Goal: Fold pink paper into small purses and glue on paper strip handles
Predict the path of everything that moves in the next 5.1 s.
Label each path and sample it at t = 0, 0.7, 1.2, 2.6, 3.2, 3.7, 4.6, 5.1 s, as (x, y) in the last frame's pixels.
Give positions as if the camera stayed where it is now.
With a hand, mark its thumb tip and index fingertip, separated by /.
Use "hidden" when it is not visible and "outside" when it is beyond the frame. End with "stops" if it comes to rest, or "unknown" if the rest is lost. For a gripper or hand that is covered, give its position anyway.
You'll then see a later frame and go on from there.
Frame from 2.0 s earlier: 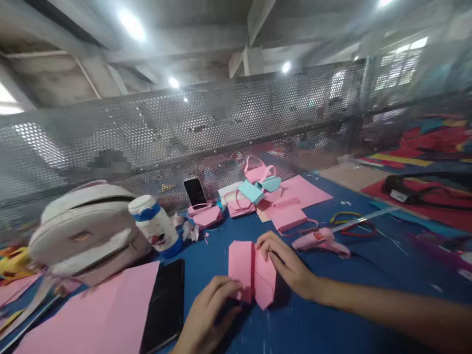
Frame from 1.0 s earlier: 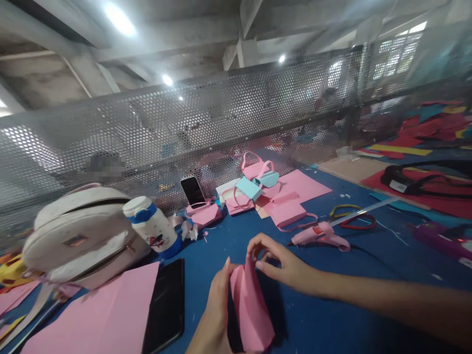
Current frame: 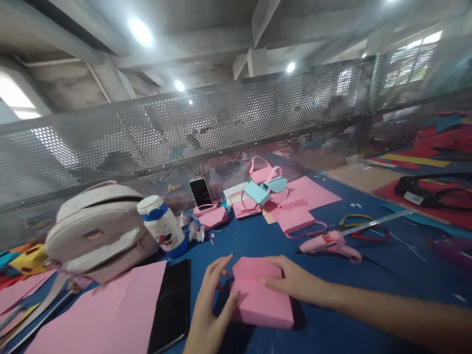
folded pink paper purse: (261, 293) (266, 317) (267, 327) (269, 326) (250, 289) (252, 289) (251, 299) (254, 300)
left hand: (234, 284)/(231, 259) (247, 301)/(239, 308) (247, 298)/(243, 310) (237, 317)/(244, 309) (224, 287)/(240, 276) (248, 337)/(254, 290) (252, 337)/(259, 288) (247, 322)/(255, 282)
right hand: (260, 284)/(251, 272) (267, 303)/(282, 290) (261, 302)/(262, 296) (278, 291)/(278, 288) (271, 263)/(267, 267) (269, 270)/(262, 273) (264, 283)/(252, 266) (267, 266)/(252, 264)

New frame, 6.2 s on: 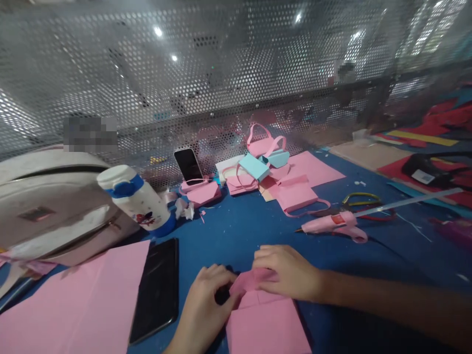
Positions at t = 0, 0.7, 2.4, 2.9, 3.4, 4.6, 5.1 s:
folded pink paper purse: (265, 318) (263, 314) (263, 322) (245, 273) (253, 276) (250, 285) (246, 284)
left hand: (237, 287)/(240, 294) (234, 284)/(248, 290) (233, 295)/(244, 295) (212, 293)/(231, 282) (240, 335)/(259, 309) (256, 317)/(228, 235) (254, 313)/(225, 236)
right hand: (255, 286)/(260, 282) (254, 293)/(253, 291) (281, 284)/(282, 284) (272, 247)/(253, 248) (263, 260)/(263, 259) (260, 257)/(255, 257) (256, 308)/(242, 270)

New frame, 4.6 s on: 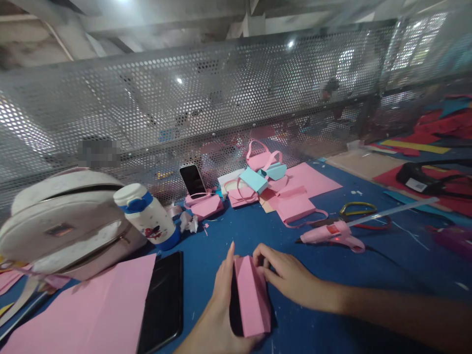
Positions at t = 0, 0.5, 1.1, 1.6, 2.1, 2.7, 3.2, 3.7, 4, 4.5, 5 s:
folded pink paper purse: (252, 296) (248, 294) (238, 294) (240, 263) (241, 261) (240, 269) (242, 272) (240, 274) (239, 284) (230, 280) (232, 278)
left hand: (259, 329)/(231, 247) (257, 324)/(228, 248) (243, 322)/(224, 249) (217, 271)/(216, 262) (219, 274)/(220, 265) (221, 273)/(222, 271) (223, 274)/(224, 277) (223, 276)/(224, 280) (226, 281)/(226, 283) (221, 279)/(222, 279) (221, 280)/(219, 294)
right hand: (261, 269)/(257, 268) (257, 317)/(244, 280) (254, 303)/(245, 251) (258, 269)/(262, 263) (254, 269)/(264, 266) (258, 262)/(257, 265) (258, 263)/(258, 266) (255, 265)/(249, 261) (230, 280)/(228, 274) (226, 267)/(224, 270) (226, 269)/(230, 266)

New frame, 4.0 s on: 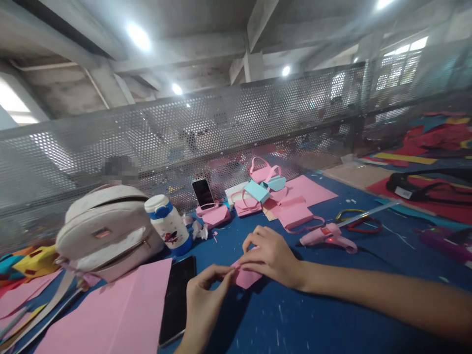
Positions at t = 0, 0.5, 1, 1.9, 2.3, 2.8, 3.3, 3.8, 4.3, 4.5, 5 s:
folded pink paper purse: (246, 272) (239, 270) (241, 269) (239, 270) (238, 265) (242, 262) (240, 265) (241, 265) (242, 285) (241, 290) (232, 277)
left hand: (236, 270)/(236, 274) (232, 268)/(233, 270) (232, 269)/(230, 281) (229, 262)/(227, 275) (225, 261)/(225, 271) (225, 261)/(222, 275) (230, 268)/(229, 268) (235, 281)/(237, 267) (244, 323)/(237, 253) (245, 331)/(231, 250) (244, 298)/(215, 243)
right hand: (240, 267)/(238, 264) (235, 260)/(234, 263) (235, 262)/(239, 261) (238, 256)/(242, 256) (245, 243)/(248, 245) (248, 238)/(250, 241) (248, 247)/(247, 249) (250, 244)/(236, 241) (240, 256)/(230, 243) (240, 262)/(229, 246) (239, 299)/(228, 250)

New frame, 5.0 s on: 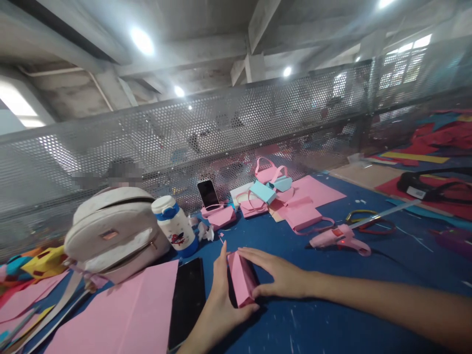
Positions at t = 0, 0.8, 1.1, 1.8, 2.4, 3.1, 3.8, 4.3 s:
left hand: (255, 301)/(224, 244) (247, 297)/(248, 256) (247, 303)/(255, 262) (252, 305)/(259, 270) (253, 307)/(258, 269) (253, 306)/(258, 272) (247, 301)/(258, 274) (245, 301)/(258, 271)
right hand: (250, 303)/(237, 252) (253, 303)/(239, 254) (254, 302)/(240, 257) (257, 272)/(236, 250) (249, 269)/(230, 250) (255, 273)/(234, 251) (293, 271)/(283, 268) (275, 261)/(270, 259)

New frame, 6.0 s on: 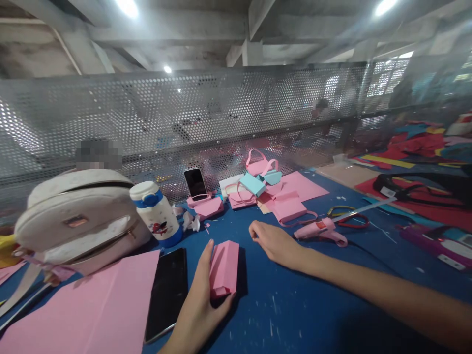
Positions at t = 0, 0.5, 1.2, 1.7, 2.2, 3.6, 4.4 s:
folded pink paper purse: (224, 268) (219, 267) (207, 261) stops
left hand: (224, 284)/(212, 244) (216, 281)/(212, 245) (211, 272)/(197, 241) (208, 271)/(193, 244) (207, 271)/(192, 243) (209, 274)/(198, 244) (209, 274)/(196, 244)
right hand: (264, 240)/(253, 240) (260, 249)/(255, 247) (261, 247)/(249, 244) (243, 255)/(237, 252) (240, 255)/(234, 252) (259, 248)/(252, 247) (240, 255)/(235, 253)

